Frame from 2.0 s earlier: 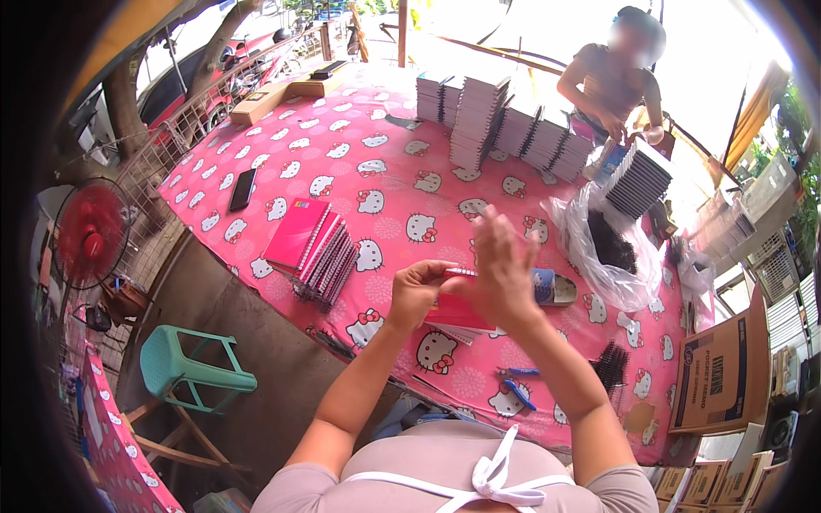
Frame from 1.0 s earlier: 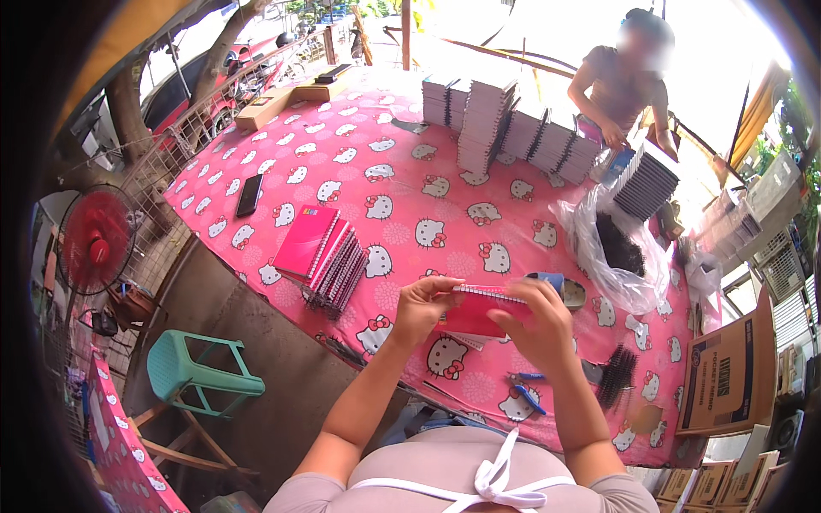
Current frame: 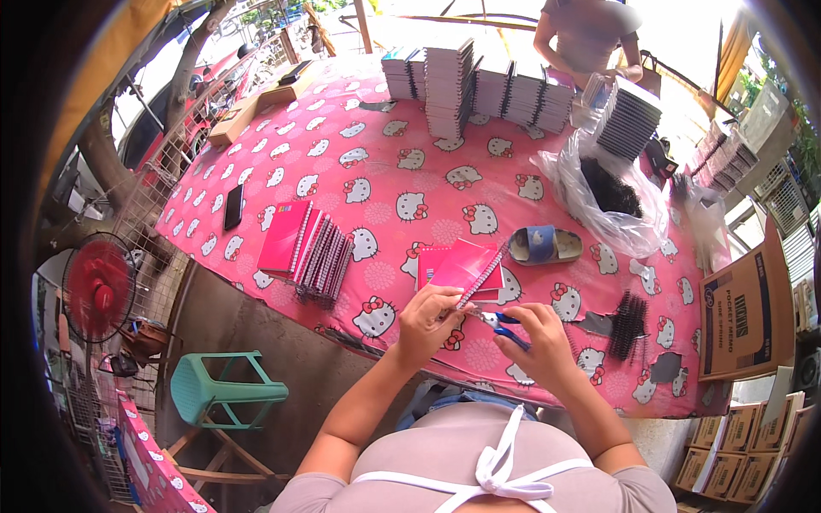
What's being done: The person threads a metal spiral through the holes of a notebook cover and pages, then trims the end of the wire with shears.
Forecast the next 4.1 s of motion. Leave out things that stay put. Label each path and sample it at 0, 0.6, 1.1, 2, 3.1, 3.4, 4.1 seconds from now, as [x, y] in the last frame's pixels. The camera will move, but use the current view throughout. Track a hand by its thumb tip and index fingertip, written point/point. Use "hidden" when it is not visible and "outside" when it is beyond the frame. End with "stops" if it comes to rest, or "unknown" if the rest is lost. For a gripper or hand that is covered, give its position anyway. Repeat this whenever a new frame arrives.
blue-handled cutting pliers: [500, 324] [498, 319] [505, 351] hidden [513, 354] stops
pink notebook: [464, 272] [465, 271] [286, 209] [298, 241] [288, 243] stops
pink notebook: [432, 267] [432, 267] [432, 267] [432, 267] [475, 269] [482, 260] [473, 265]
left hand: [469, 309]/[458, 303] [475, 305]/[464, 298] [256, 238]/[263, 264] [253, 263]/[267, 250] [474, 279]/[464, 239] [491, 269]/[485, 256] [489, 268]/[484, 255]
right hand: [500, 340]/[508, 312] [496, 332]/[504, 305] [502, 349]/[509, 332] [310, 186]/[318, 194] [480, 282]/[488, 266] [555, 320]/[563, 301] [515, 274]/[509, 260]

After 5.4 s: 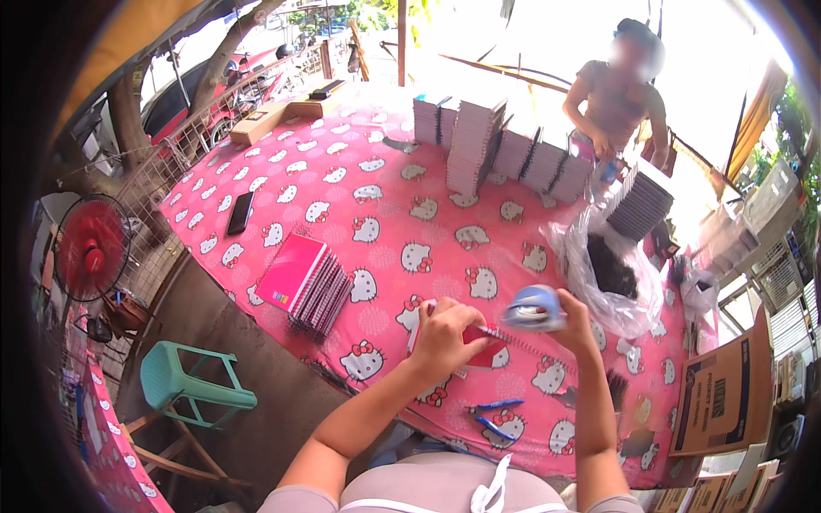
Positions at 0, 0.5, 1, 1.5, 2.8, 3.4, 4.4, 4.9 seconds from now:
blue-handled cutting pliers: [491, 417] [491, 417] [491, 417] [502, 401] [506, 414] stops
blue slide sandal: [534, 310] [522, 303] [531, 324] [535, 348] stops
pink notebook: [476, 344] [463, 344] [469, 343] [457, 333] hidden [293, 268] stops
pink notebook: hidden hidden hidden hidden [456, 345] [451, 377] [473, 369] [471, 369]
black metal spiral: [513, 341] [491, 334] [479, 328] [481, 343] hidden hidden hidden hidden
left hand: [489, 343]/[480, 327] [448, 324]/[446, 304] [446, 320]/[446, 306] [465, 368]/[462, 357] [344, 260]/[348, 217] [435, 356]/[432, 342] [473, 376]/[473, 366] [483, 378]/[478, 364]
right hand: [526, 324]/[536, 313] [512, 314]/[513, 295] [548, 344]/[555, 324] [494, 415]/[507, 392] [503, 371]/[511, 359] [477, 367]/[475, 359] [621, 389]/[631, 386] [524, 389]/[526, 372]

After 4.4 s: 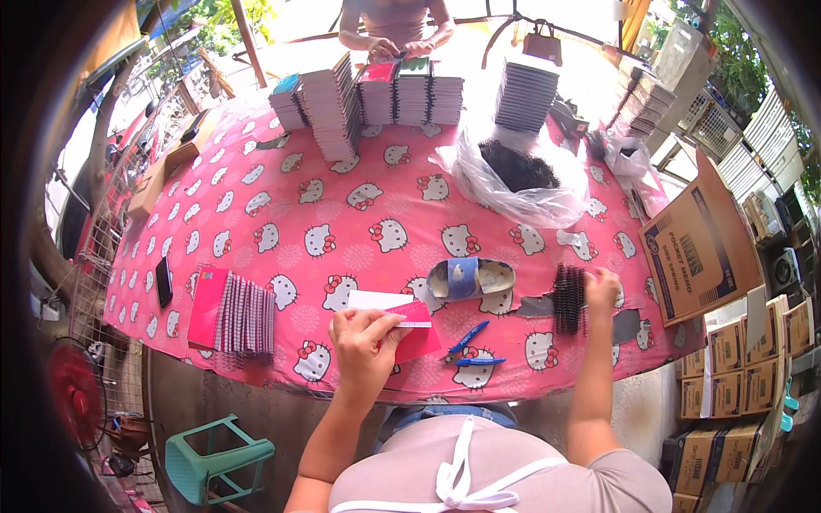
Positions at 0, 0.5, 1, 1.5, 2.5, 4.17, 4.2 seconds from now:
blue-handled cutting pliers: [470, 351] [470, 351] [470, 351] [470, 351] [470, 351] [421, 370] [421, 371]
blue slide sandal: [471, 278] [471, 278] [471, 278] [462, 279] [442, 283] [461, 284] [461, 284]
pink notebook: [400, 323] [398, 325] [399, 328] [399, 332] [394, 335] [382, 327] [387, 322]
black metal spiral: hidden [461, 312] [458, 312] [458, 328] [399, 319] [398, 326] [398, 316]
left hand: [402, 331]/[397, 321] [411, 329]/[399, 317] [416, 329]/[401, 320] [412, 340]/[402, 323] [377, 328]/[362, 312] [390, 354]/[388, 345] [380, 350]/[377, 343]
right hand: [579, 276]/[588, 269] [462, 321]/[453, 304] [447, 325]/[443, 317] [478, 283]/[480, 255] [432, 298]/[423, 278] [432, 365]/[422, 366] [432, 366]/[422, 362]

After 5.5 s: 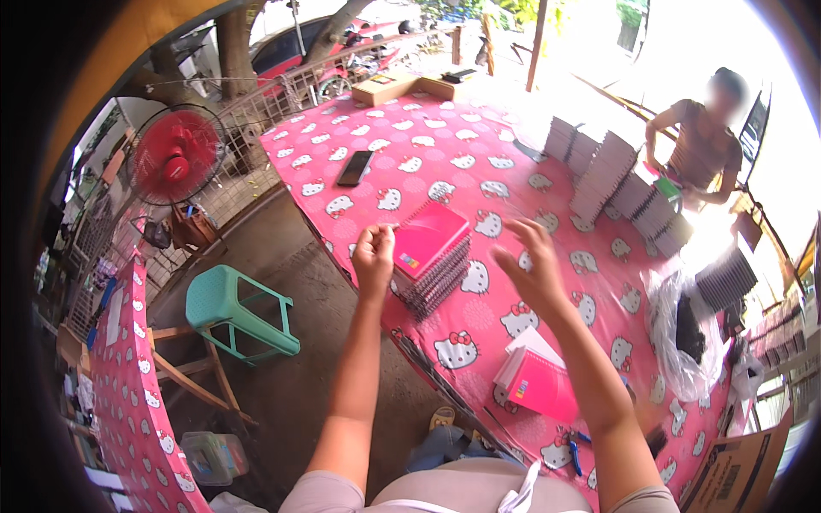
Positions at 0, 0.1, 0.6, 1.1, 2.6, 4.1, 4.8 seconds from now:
blue slide sandal: [622, 391] [622, 391] [622, 391] [622, 391] [622, 391] [613, 384] [592, 349]
pink notebook: [544, 386] [544, 386] [578, 379] [572, 371] [565, 382] [571, 384] [556, 384]
black metal spiral: hidden hidden hidden hidden [609, 408] [602, 411] [580, 387]
left hand: [386, 227]/[388, 230] [380, 225]/[381, 223] [572, 380]/[595, 358] [575, 386]/[580, 378] [576, 395]/[580, 380] [575, 396]/[587, 374] [543, 362]/[550, 346]
right hand: [497, 250]/[507, 229] [560, 312]/[572, 291] [580, 388]/[592, 382] [648, 427]/[655, 433] [593, 406]/[597, 394] [608, 397]/[614, 381] [590, 364]/[595, 341]

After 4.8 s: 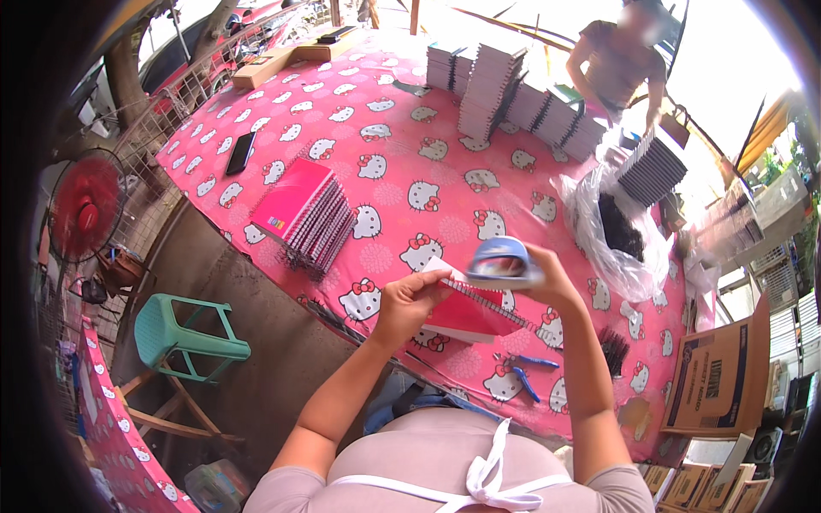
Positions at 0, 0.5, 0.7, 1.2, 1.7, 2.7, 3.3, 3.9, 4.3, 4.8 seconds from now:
blue-handled cutting pliers: [526, 372] [525, 363] [527, 366] [488, 351] [531, 366] [539, 375] stops
blue slide sandal: [503, 265] [537, 289] stops
pink notebook: [470, 310] [476, 278] [462, 295] [470, 295] [304, 209] [290, 195] stops
pink notebook: hidden hidden hidden hidden [465, 301] [477, 301] [506, 301] [471, 310] stops
black metal spiral: [498, 309] [495, 291] [488, 303] [484, 306] hidden hidden hidden hidden hidden hidden
left hand: [449, 291]/[451, 271] [466, 317]/[472, 301] [460, 337]/[472, 326] [464, 329]/[466, 319] [281, 177]/[279, 152] [430, 294]/[417, 256] [445, 302]/[430, 263] [463, 313]/[472, 281] [495, 315]/[493, 309] [494, 322]/[491, 310]
right hand: [508, 282]/[506, 257] [522, 366]/[541, 333] [519, 380]/[530, 355] [484, 367]/[492, 341] [526, 364]/[541, 350] [495, 305]/[505, 300] [519, 311]/[534, 299] [484, 317]/[500, 305] [593, 337]/[603, 340] [527, 326]/[530, 309]

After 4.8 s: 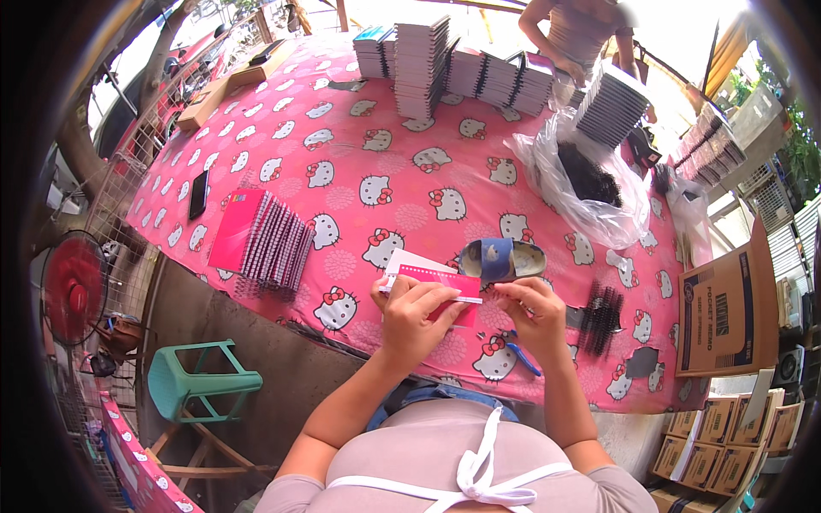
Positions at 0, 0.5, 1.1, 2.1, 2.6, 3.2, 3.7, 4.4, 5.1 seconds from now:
blue-handled cutting pliers: [520, 351] [520, 351] [520, 351] [520, 351] [520, 351] [464, 335] [502, 340] [528, 346] [528, 346]
blue slide sandal: [503, 260] [503, 260] [535, 239] [484, 255] [507, 263] [510, 269] stops
pink notebook: [443, 300] [442, 301] [450, 297] [441, 296] [450, 299] [440, 286] [432, 285] [242, 223] [242, 223]
pink notebook: hidden hidden hidden hidden hidden hidden [440, 307] [421, 298] [427, 304]
black metal spiral: [513, 294] [508, 302] [511, 303] [463, 288] [466, 288] [458, 292] [434, 278] hidden hidden
left hand: [461, 304]/[454, 294] [460, 306]/[457, 293] [469, 301]/[461, 284] [419, 278]/[412, 255] [429, 283]/[424, 267] [443, 322]/[439, 309] [397, 305]/[382, 305] [211, 234]/[210, 235] [409, 309]/[405, 269]
right hand: [498, 301]/[495, 284] [483, 303]/[488, 289] [527, 270]/[532, 249] [488, 264]/[487, 248] [525, 280]/[538, 257] [469, 348]/[477, 320] [497, 353]/[505, 335] [465, 294]/[473, 292] [440, 308]/[456, 297]

